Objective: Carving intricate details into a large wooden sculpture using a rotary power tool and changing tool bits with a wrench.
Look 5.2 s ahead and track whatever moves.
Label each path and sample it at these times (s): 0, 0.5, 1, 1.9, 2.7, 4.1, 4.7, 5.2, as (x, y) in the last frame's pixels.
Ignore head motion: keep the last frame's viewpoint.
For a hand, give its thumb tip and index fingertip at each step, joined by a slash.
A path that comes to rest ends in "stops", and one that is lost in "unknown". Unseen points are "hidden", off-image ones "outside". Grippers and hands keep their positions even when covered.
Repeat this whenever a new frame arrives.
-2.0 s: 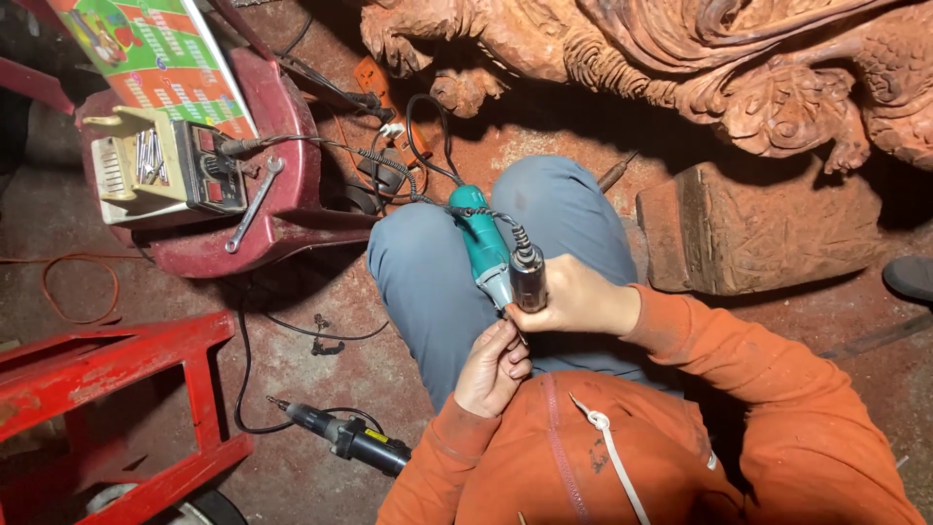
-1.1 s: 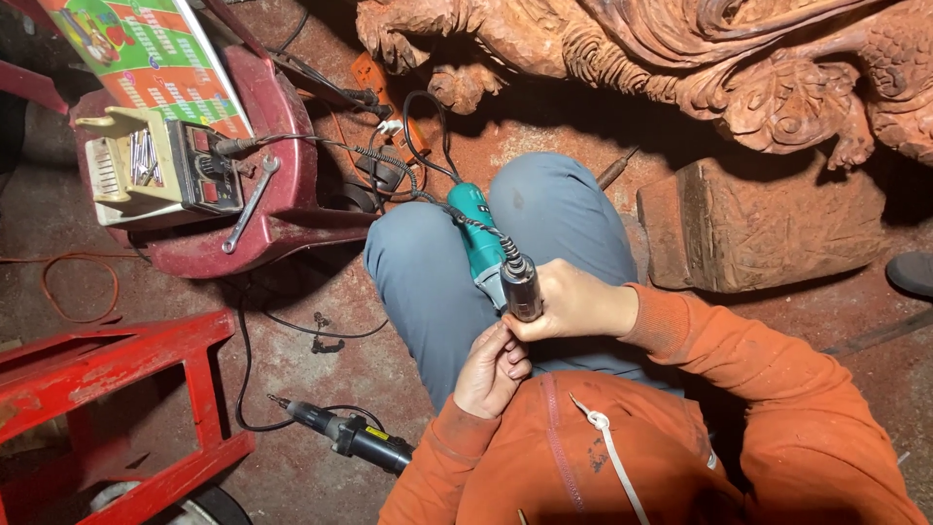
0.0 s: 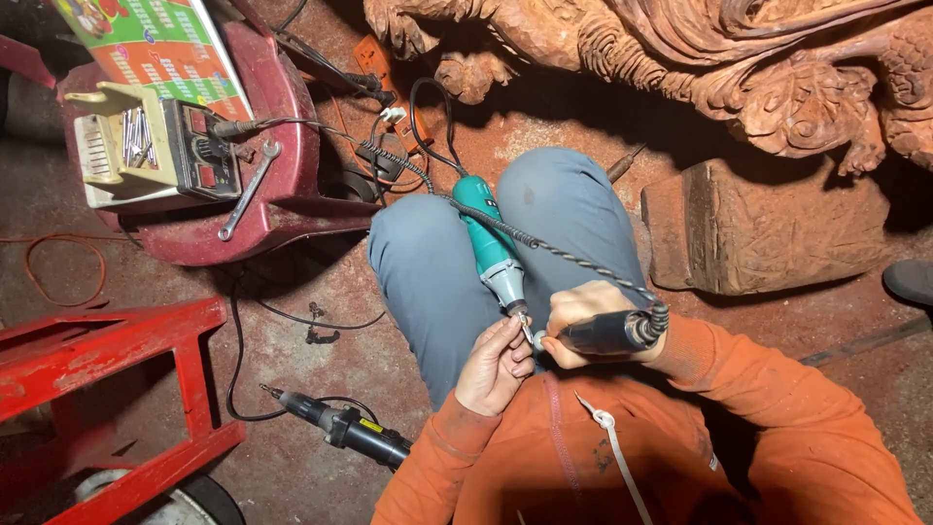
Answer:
black rotary handpiece with coiled cord: (601, 334) (587, 332) (597, 339) (590, 341) (578, 315) (563, 284) (563, 284) (581, 277)
right hand: (548, 337)/(561, 341) (536, 338)/(550, 337) (543, 342)/(555, 338) (540, 345)/(554, 343) (529, 327)/(550, 329) (526, 312)/(539, 314) (521, 317)/(535, 316) (534, 312)/(551, 311)

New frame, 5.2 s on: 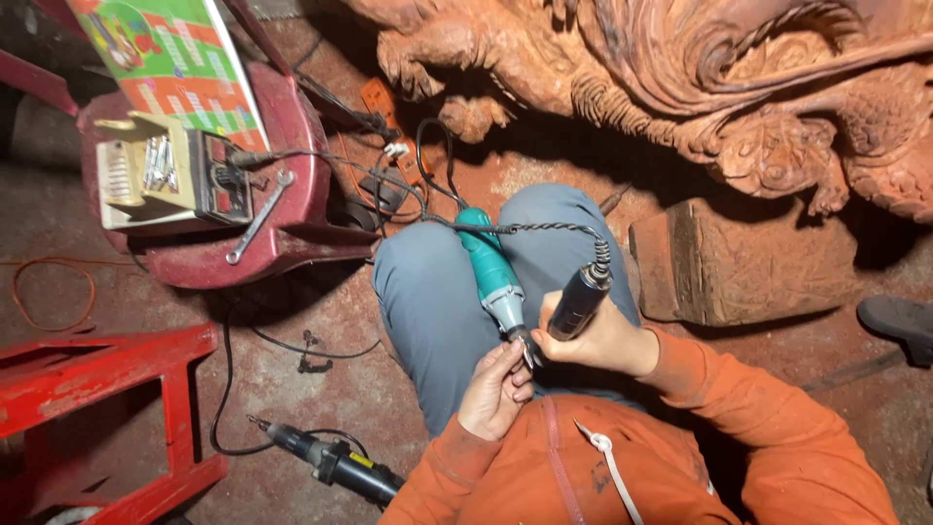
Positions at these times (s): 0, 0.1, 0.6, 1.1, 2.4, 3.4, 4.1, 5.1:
black rotary handpiece with coiled cord: (577, 303) (578, 305) (612, 294) (609, 300) (592, 314) (578, 319) (576, 311) (570, 300)
left hand: (521, 343)/(514, 352) (520, 342)/(514, 354) (182, 425)/(77, 460) (371, 361)/(363, 348) (521, 346)/(525, 354) stops
right hand: (533, 337)/(549, 336) (534, 336)/(550, 336) (553, 325)/(574, 334) (552, 333)/(569, 339) (539, 345)/(556, 354) (531, 344)/(546, 348) (528, 341)/(544, 348) (533, 329)/(545, 332)

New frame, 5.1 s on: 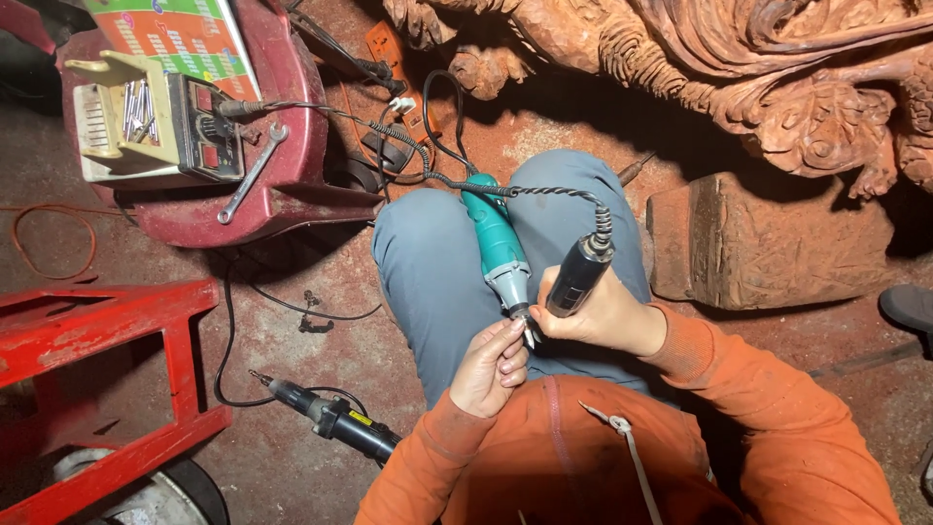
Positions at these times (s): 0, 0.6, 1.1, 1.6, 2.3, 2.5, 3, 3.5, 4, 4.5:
black rotary handpiece with coiled cord: (576, 279) (560, 283) (550, 293) (546, 291) (558, 294) (553, 301) (586, 304) (622, 367) (605, 349) (604, 347)
right hand: (533, 307)/(546, 311) (526, 313)/(536, 310) (525, 320)/(532, 315) (521, 314)/(535, 311) (527, 318)/(538, 312) (524, 321)/(538, 316) (533, 318)/(549, 323) (554, 355)/(567, 356) (546, 338)/(559, 338) (544, 338)/(557, 340)

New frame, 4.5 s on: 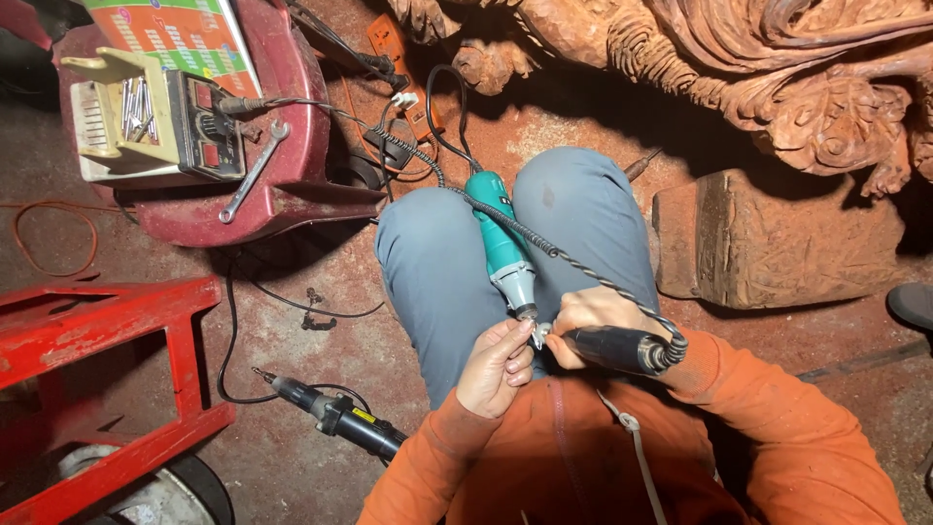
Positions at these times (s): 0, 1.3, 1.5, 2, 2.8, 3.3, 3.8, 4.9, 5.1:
black rotary handpiece with coiled cord: (612, 349) (625, 374) (629, 379) (621, 372) (616, 374) (613, 377) (620, 354) (613, 372) (603, 351)

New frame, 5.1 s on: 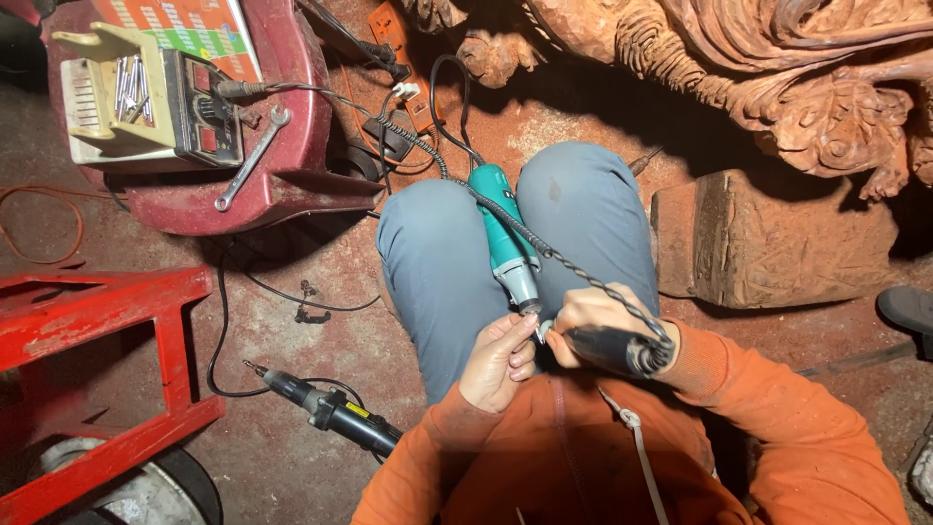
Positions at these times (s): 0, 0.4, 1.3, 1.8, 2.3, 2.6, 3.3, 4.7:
black rotary handpiece with coiled cord: (608, 349) (613, 343) (630, 336) (624, 369) (625, 350) (619, 353) (618, 367) (614, 373)
right hand: (551, 335)/(564, 341) (558, 333)/(571, 344) (560, 328)/(578, 338) (563, 352)/(577, 350) (557, 339)/(571, 341) (552, 341)/(568, 347) (561, 351)/(573, 353) (556, 349)/(565, 351)

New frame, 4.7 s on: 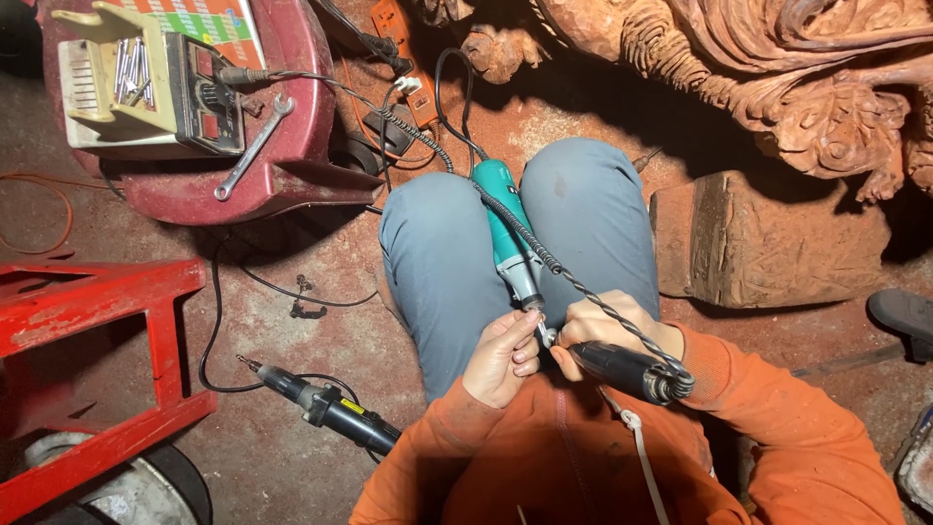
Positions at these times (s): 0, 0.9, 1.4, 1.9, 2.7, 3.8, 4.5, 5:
black rotary handpiece with coiled cord: (618, 369) (627, 333) (625, 357) (616, 347) (621, 359) (616, 347) (609, 315) (652, 260)
right hand: (560, 345)/(570, 347) (562, 319)/(578, 329) (561, 343)/(574, 346) (555, 334)/(568, 341) (562, 338)/(574, 344) (557, 339)/(569, 346) (552, 318)/(569, 327) (582, 299)/(599, 310)

